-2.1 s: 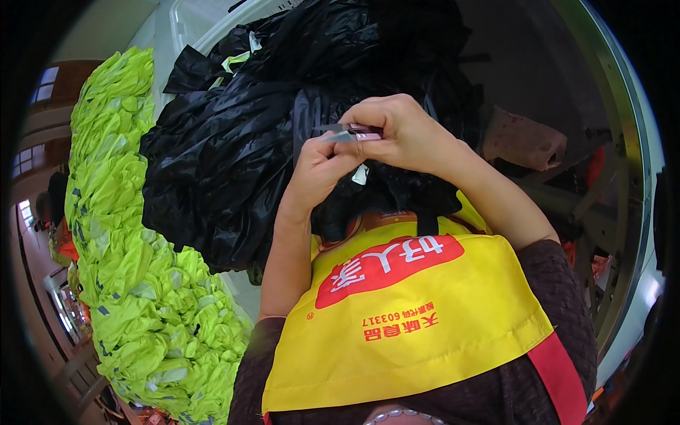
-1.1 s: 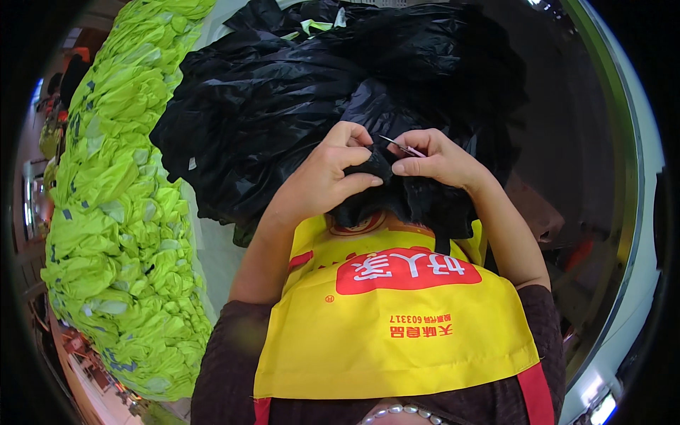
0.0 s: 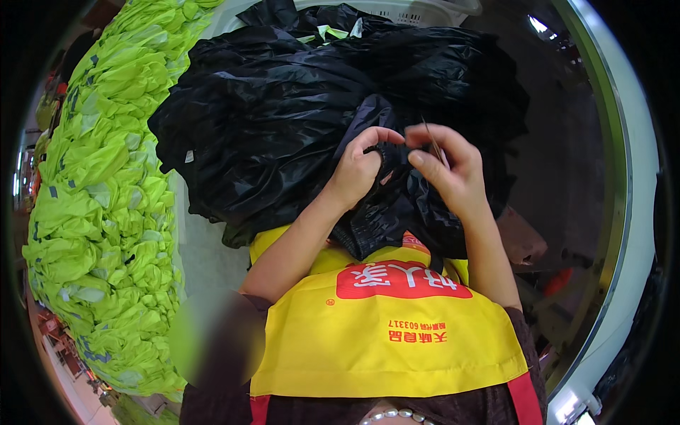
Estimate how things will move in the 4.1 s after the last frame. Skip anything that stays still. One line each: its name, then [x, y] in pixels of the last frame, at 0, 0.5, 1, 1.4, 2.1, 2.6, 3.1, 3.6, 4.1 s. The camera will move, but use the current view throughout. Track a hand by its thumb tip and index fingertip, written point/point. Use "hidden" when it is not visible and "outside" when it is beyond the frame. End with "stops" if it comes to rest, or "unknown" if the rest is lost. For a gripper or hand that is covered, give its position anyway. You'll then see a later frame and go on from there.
small metal thread snips: [436, 145] [442, 132] [404, 155] [409, 156] [418, 140] [419, 150] [403, 164] [416, 155] [504, 117]
black elastic-waist pants: [380, 189] [380, 192] [382, 196] [383, 199] [391, 200] [388, 204] [389, 206] [393, 208] [387, 205]
left hand: [383, 155]/[399, 142] [384, 146]/[399, 133] [380, 139]/[400, 137] [384, 145]/[405, 143] [391, 147]/[409, 148] [389, 150]/[408, 145] [393, 157]/[409, 149] [396, 158]/[409, 154] [388, 158]/[407, 148]
right hand: [409, 162]/[406, 142] [414, 142]/[410, 134] [411, 163]/[412, 169] [410, 157]/[407, 164] [394, 148]/[391, 149] [426, 155]/[422, 162] [417, 168]/[401, 162] [402, 162]/[395, 153] [486, 114]/[481, 128]

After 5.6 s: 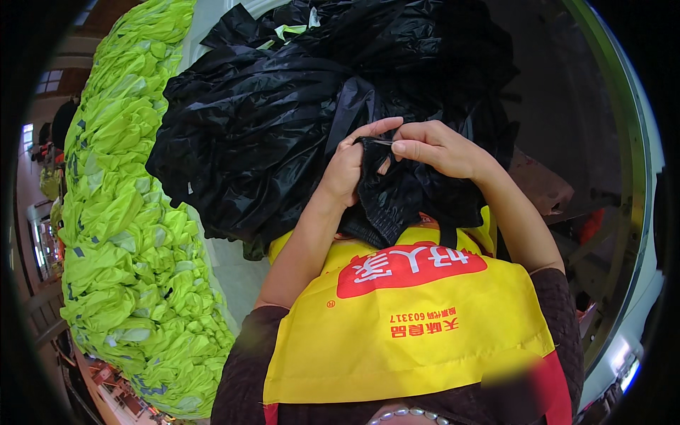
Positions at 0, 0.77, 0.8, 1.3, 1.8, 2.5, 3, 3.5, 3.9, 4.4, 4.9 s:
small metal thread snips: [387, 142] [395, 142] [394, 146] [403, 116] [441, 164] [505, 184] [482, 121] [434, 147] [515, 112] [483, 194] [500, 215]
black elastic-waist pants: [385, 189] [386, 191] [386, 192] [387, 192] [285, 182] [306, 160] [307, 171] [307, 171] hidden hidden hidden
black elastic-waist pants: hidden hidden hidden hidden [432, 152] [449, 166] [446, 146] [376, 140] [377, 118] [357, 142] [346, 154]
left hand: [382, 145]/[397, 121] [388, 146]/[401, 121] [389, 147]/[401, 122] [386, 150]/[404, 125] [209, 168]/[227, 156] [284, 219]/[294, 197] [426, 155]/[426, 127] [317, 145]/[336, 103] [262, 122]/[244, 111] [328, 158]/[376, 173] [291, 165]/[302, 134]
right hand: [396, 146]/[403, 158] [403, 145]/[413, 159] [402, 149]/[414, 162] [414, 126]/[414, 151] [435, 192]/[449, 173] [499, 197]/[494, 181] [461, 126]/[463, 110] [421, 159]/[423, 139] [492, 131]/[494, 122] [448, 226]/[462, 203] [465, 248]/[481, 218]

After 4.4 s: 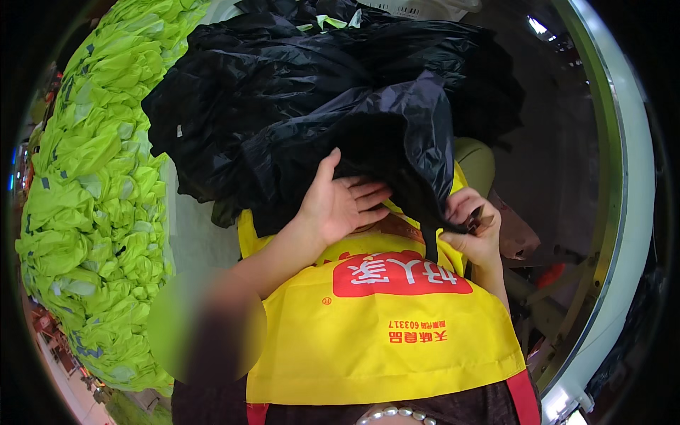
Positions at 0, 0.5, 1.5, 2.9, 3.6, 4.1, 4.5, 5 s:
small metal thread snips: [478, 220] [492, 239] [513, 103] [462, 141] [445, 117] [450, 117] [440, 113] [460, 124]
black elastic-waist pants: [377, 143] [372, 151] [400, 148] [419, 151] [417, 150] [415, 150] [420, 152] [403, 116]
left hand: [340, 151]/[377, 179] [319, 144]/[341, 118] [349, 184]/[368, 170] [417, 194]/[409, 193] [419, 199]/[428, 190] [427, 190]/[431, 189] [424, 188]/[419, 177] [429, 167]/[432, 160]
right hand: [440, 241]/[458, 223] [457, 263]/[475, 239] [477, 100]/[487, 98] [448, 142]/[453, 151] [427, 123]/[434, 136] [433, 124]/[432, 135] [420, 119]/[420, 131] [453, 121]/[425, 122]

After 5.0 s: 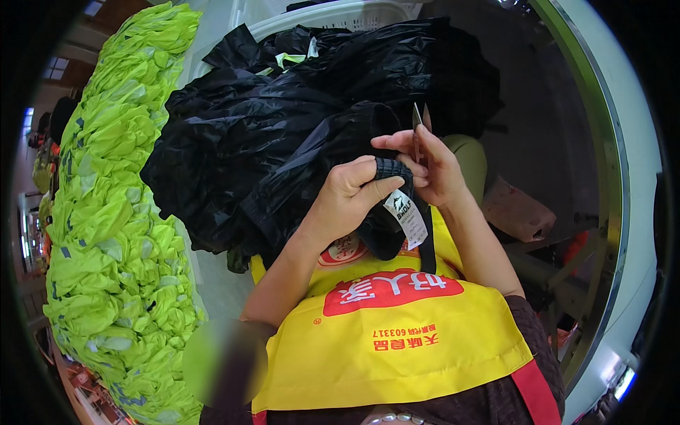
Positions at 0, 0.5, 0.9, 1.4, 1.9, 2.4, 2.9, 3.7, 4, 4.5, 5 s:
small metal thread snips: [421, 133] [422, 147] [455, 144] [410, 186] [404, 186] [406, 193] [426, 150] [393, 189] [384, 194] [403, 134] [389, 170]
black elastic-waist pants: [361, 143] [360, 147] [364, 151] [366, 154] [369, 158] [368, 160] [368, 162] [345, 160] stops
left hand: [397, 186]/[399, 178] [386, 187]/[385, 180] [385, 194]/[387, 188] [390, 200]/[390, 194] [394, 207]/[395, 202] [394, 213]/[399, 204] [392, 216]/[392, 210] [373, 212]/[377, 202] [377, 219]/[382, 207] [376, 218]/[376, 212] [375, 218]/[373, 210]
right hand: [413, 132]/[386, 141] [395, 153]/[382, 153] [463, 142]/[426, 145] [419, 196]/[408, 198] [417, 190]/[409, 198] [419, 201]/[410, 205] [418, 170]/[405, 165] [403, 193]/[401, 201] [394, 198]/[398, 201] [387, 158]/[383, 154] [369, 183]/[376, 181]

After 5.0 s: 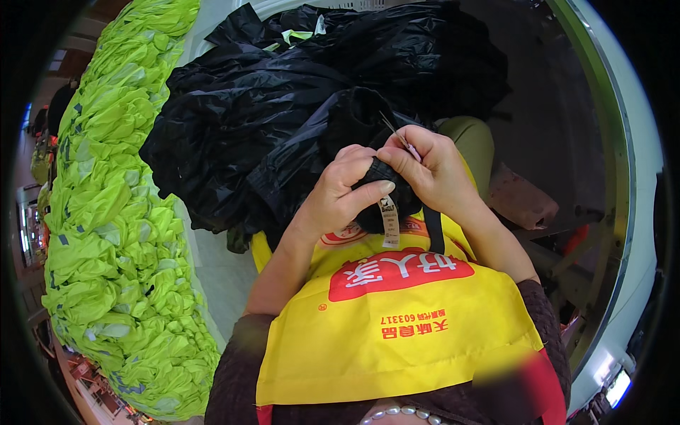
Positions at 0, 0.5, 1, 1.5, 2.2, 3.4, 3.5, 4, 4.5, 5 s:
small metal thread snips: [404, 141] [402, 153] [399, 165] [401, 116] [421, 113] [339, 173] [339, 165] [368, 148] [384, 127] [386, 138]
black elastic-waist pants: [359, 133] [359, 131] [362, 133] [361, 132] [348, 154] [351, 182] [353, 189] [355, 183] [364, 178] [370, 175]
left hand: [387, 191]/[385, 183] [381, 187]/[386, 176] [391, 197]/[399, 182] [389, 197]/[392, 184] [291, 173]/[298, 153] [311, 165]/[321, 144] [315, 168]/[325, 147] [331, 170]/[339, 140] [348, 172]/[354, 161] [337, 169]/[357, 163]
right hand: [383, 154]/[390, 153] [425, 149]/[412, 153] [414, 171]/[407, 174] [397, 136]/[387, 130] [416, 127]/[422, 122] [325, 192]/[306, 160] [320, 191]/[307, 169] [330, 167]/[331, 157] [346, 145]/[351, 136] [397, 141]/[390, 147]

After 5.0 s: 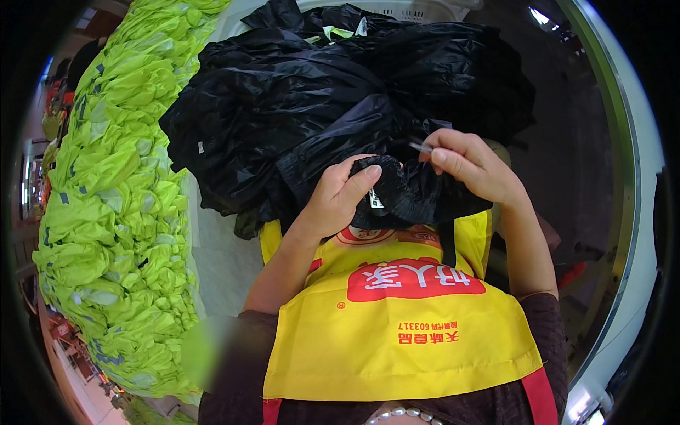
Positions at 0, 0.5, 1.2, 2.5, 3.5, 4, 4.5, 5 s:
small metal thread snips: [423, 148] [409, 172] [461, 121] [543, 95] [475, 114] [459, 125] [497, 147] [475, 138]
black elastic-waist pants: [395, 181] [400, 188] [330, 170] [328, 138] [328, 138] hidden hidden hidden
black elastic-waist pants: hidden hidden hidden [461, 70] [379, 149] [405, 168] [400, 160] [395, 144]
left hand: [371, 169]/[389, 167] [389, 187]/[400, 179] [227, 205]/[235, 187] [401, 189]/[400, 170] [292, 107]/[319, 106] [391, 151]/[373, 97] [360, 107]/[362, 116] [420, 165]/[423, 131]
right hand: [435, 152]/[424, 156] [422, 174]/[417, 182] [442, 130]/[443, 130] [533, 94]/[536, 93] [446, 140]/[443, 139] [440, 150]/[435, 145] [480, 165]/[474, 163] [457, 162]/[450, 153]

